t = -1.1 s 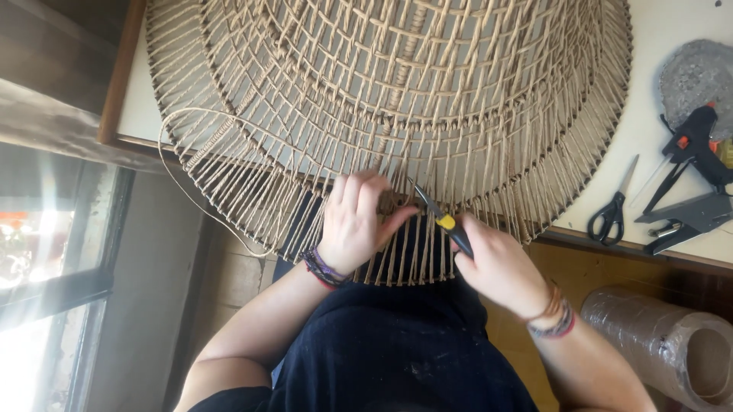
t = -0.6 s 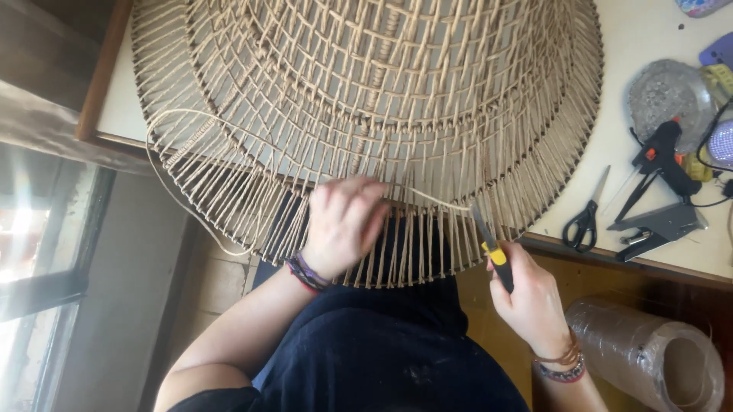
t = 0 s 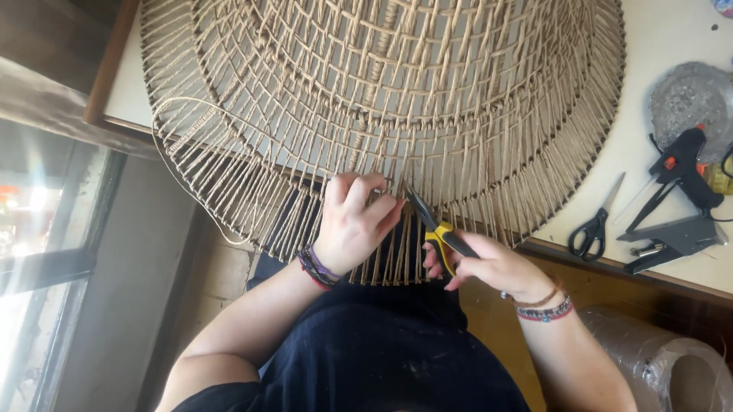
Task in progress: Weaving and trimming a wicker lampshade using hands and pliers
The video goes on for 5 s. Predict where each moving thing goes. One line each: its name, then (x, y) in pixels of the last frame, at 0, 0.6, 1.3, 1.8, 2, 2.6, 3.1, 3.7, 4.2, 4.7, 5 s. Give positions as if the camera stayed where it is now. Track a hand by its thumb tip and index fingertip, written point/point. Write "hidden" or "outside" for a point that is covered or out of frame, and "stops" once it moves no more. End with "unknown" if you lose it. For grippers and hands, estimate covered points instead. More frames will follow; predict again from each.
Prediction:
yellow and black needle-nose pliers: (436, 230) (496, 234) (338, 231) (334, 231) (337, 232) (338, 228) (337, 227) (326, 231) (182, 233) (291, 229) (236, 244)
long tan wicker weaving strand: (384, 179) (443, 185) (421, 191) (465, 194) (429, 187) (431, 186) (484, 194) (446, 189) (389, 185) (444, 190) (399, 186)
left hand: (399, 199)/(387, 207) (391, 213)/(383, 193) (330, 222)/(339, 229) (350, 229)/(340, 227) (352, 228)/(340, 230) (350, 225)/(346, 217) (349, 223)/(338, 228) (342, 226)/(335, 229) (219, 179)/(238, 195) (291, 238)/(292, 187) (321, 221)/(327, 206)
right hand: (459, 268)/(432, 258) (501, 264)/(505, 240) (425, 205)/(438, 190) (511, 202)/(509, 206) (440, 192)/(452, 197) (450, 193)/(454, 190) (535, 206)/(535, 211) (481, 199)/(491, 205) (406, 186)/(440, 215) (476, 195)/(467, 208) (409, 187)/(421, 199)

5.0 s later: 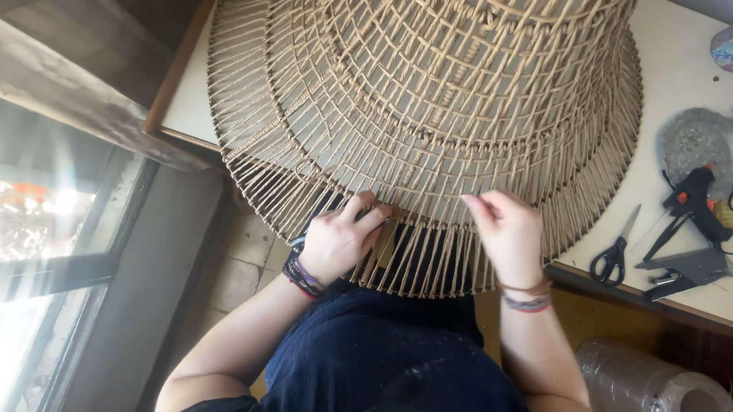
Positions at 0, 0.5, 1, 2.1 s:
yellow and black needle-nose pliers: (300, 243) (319, 212) (338, 229) (366, 251)
long tan wicker weaving strand: (452, 197) (482, 200) (485, 203) (480, 195)
left hand: (380, 226)/(388, 212) (326, 208)/(345, 185) (338, 204)/(342, 153) (368, 224)/(372, 174)
right hand: (463, 198)/(472, 210) (505, 211)/(508, 206) (504, 205)/(531, 231) (500, 197)/(533, 224)

